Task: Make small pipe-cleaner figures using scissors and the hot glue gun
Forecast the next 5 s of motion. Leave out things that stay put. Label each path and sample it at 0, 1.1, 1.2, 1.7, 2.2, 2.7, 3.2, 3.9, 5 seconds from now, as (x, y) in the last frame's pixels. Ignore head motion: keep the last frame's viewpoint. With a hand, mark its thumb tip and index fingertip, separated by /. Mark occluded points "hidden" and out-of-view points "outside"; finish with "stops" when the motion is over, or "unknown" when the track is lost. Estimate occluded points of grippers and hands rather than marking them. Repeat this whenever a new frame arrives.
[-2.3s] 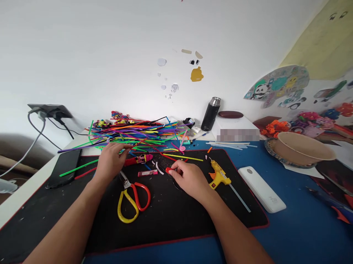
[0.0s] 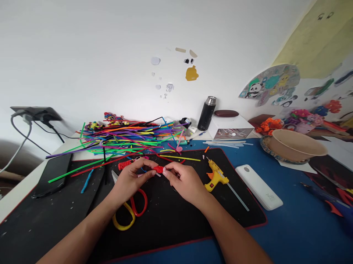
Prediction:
right hand: (164, 171)/(163, 172) (165, 172)/(163, 176) (166, 172)/(163, 175) (164, 173)/(164, 174) (164, 171)/(163, 176) (164, 173)/(163, 173) (164, 173)/(162, 174) (163, 173)/(161, 172) (169, 164)/(171, 173)

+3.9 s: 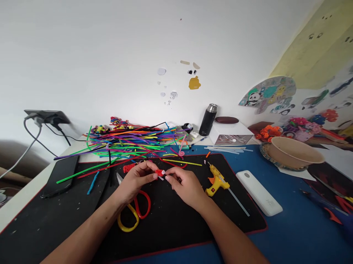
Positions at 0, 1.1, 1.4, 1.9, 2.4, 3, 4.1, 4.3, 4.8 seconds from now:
small red pipe-cleaner figure with pale tip: (159, 172) (158, 170) (161, 173) (164, 176) (165, 176) (160, 172) (150, 164) (151, 163) (148, 160)
short yellow pipe cleaner: (169, 155) (169, 155) (169, 155) (169, 155) (169, 155) (169, 155) (167, 157) (165, 157) (157, 165)
left hand: (159, 175)/(157, 171) (157, 172)/(155, 169) (160, 175)/(158, 172) (162, 177)/(162, 174) (163, 176)/(163, 173) (160, 172)/(159, 170) (149, 163)/(151, 163) (150, 163)/(151, 162) (146, 162)/(147, 161)
right hand: (167, 177)/(165, 176) (173, 168)/(175, 176) (167, 176)/(166, 170) (166, 181)/(165, 170) (166, 180)/(165, 176) (168, 173)/(167, 169) (173, 154)/(172, 155) (171, 155)/(171, 155) (158, 172)/(160, 172)

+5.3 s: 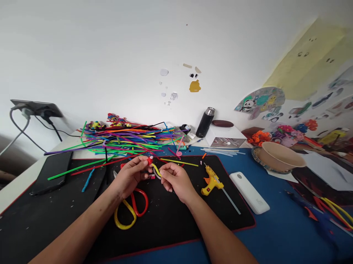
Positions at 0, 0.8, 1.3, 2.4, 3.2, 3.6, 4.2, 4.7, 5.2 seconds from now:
small red pipe-cleaner figure with pale tip: (150, 160) (150, 161) (152, 164) (147, 161) (153, 165) (149, 160) (156, 164) (157, 164) (158, 167)
left hand: (150, 161)/(149, 161) (148, 163)/(149, 161) (150, 165)/(151, 163) (145, 162)/(144, 158) (151, 166)/(151, 164) (148, 162)/(149, 159) (157, 167)/(155, 166) (157, 168)/(158, 165) (159, 170)/(159, 169)
right hand: (160, 170)/(161, 172) (159, 174)/(159, 174) (158, 174)/(159, 176) (161, 168)/(160, 178) (158, 176)/(154, 185) (159, 174)/(153, 178) (160, 171)/(157, 176) stops

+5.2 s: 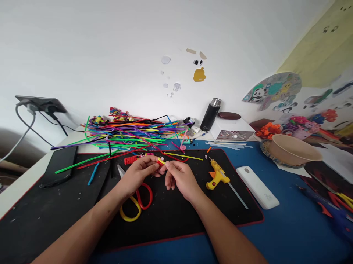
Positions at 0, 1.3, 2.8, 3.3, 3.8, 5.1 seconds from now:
small red pipe-cleaner figure with pale tip: (161, 161) (159, 162) hidden (160, 176) stops
left hand: (162, 164)/(162, 164) (159, 161)/(160, 162) (164, 173)/(164, 177) (162, 167)/(162, 168) (161, 165)/(161, 168) (155, 159)/(156, 157)
right hand: (166, 160)/(162, 172) (165, 162)/(161, 173) (163, 167)/(161, 176) (163, 167)/(160, 171) (161, 169)/(161, 181) (161, 169)/(159, 174)

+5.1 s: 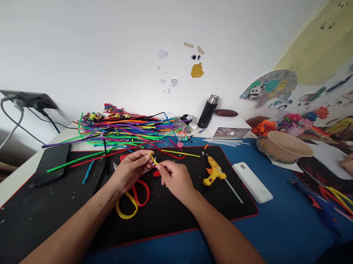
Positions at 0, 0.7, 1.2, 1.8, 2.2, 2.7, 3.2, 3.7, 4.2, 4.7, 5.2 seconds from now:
short yellow pipe cleaner: (154, 160) (149, 155) (152, 159) (154, 162) (157, 167) (157, 174) (153, 170) (151, 166) (150, 165) (153, 165) (156, 170)
yellow hot glue gun: (214, 171) (214, 171) (214, 171) (215, 172) (207, 168) (172, 161) (167, 152) (165, 148) (163, 144) (162, 148) (168, 154)
left hand: (151, 157)/(153, 154) (151, 156)/(148, 160) (154, 160)/(151, 161) (155, 162)/(152, 163) (158, 166)/(158, 169) (158, 175)/(159, 174) (152, 168)/(155, 169) (150, 165)/(152, 167) (149, 163)/(151, 164) (152, 164)/(153, 164) (157, 169)/(158, 172)
right hand: (158, 166)/(155, 172) (165, 159)/(162, 164) (207, 191)/(202, 178) (206, 187)/(204, 184) (201, 187)/(197, 186) (166, 185)/(164, 185) (161, 176)/(158, 173) (158, 172)/(162, 173) (160, 163)/(166, 166) (157, 168)/(161, 159) (158, 170)/(157, 160)

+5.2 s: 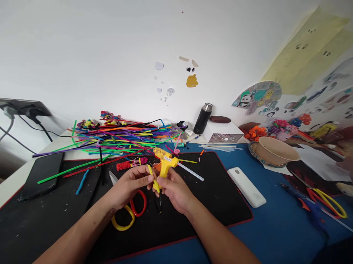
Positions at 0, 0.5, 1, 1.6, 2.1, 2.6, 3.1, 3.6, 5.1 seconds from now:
short yellow pipe cleaner: (153, 178) (154, 179) (151, 175) (145, 164) (149, 166) stops
yellow hot glue gun: (165, 162) (167, 164) (164, 162) (180, 150) (171, 163) stops
left hand: (155, 177)/(156, 180) (155, 180)/(156, 180) (152, 173)/(152, 174) (148, 162)/(147, 168) (151, 162)/(148, 168) stops
right hand: (156, 178)/(154, 168) (158, 177)/(156, 171) (162, 174)/(158, 172) (179, 153)/(169, 155) (167, 166)/(164, 177) (166, 167)/(166, 182) (167, 167)/(167, 183) stops

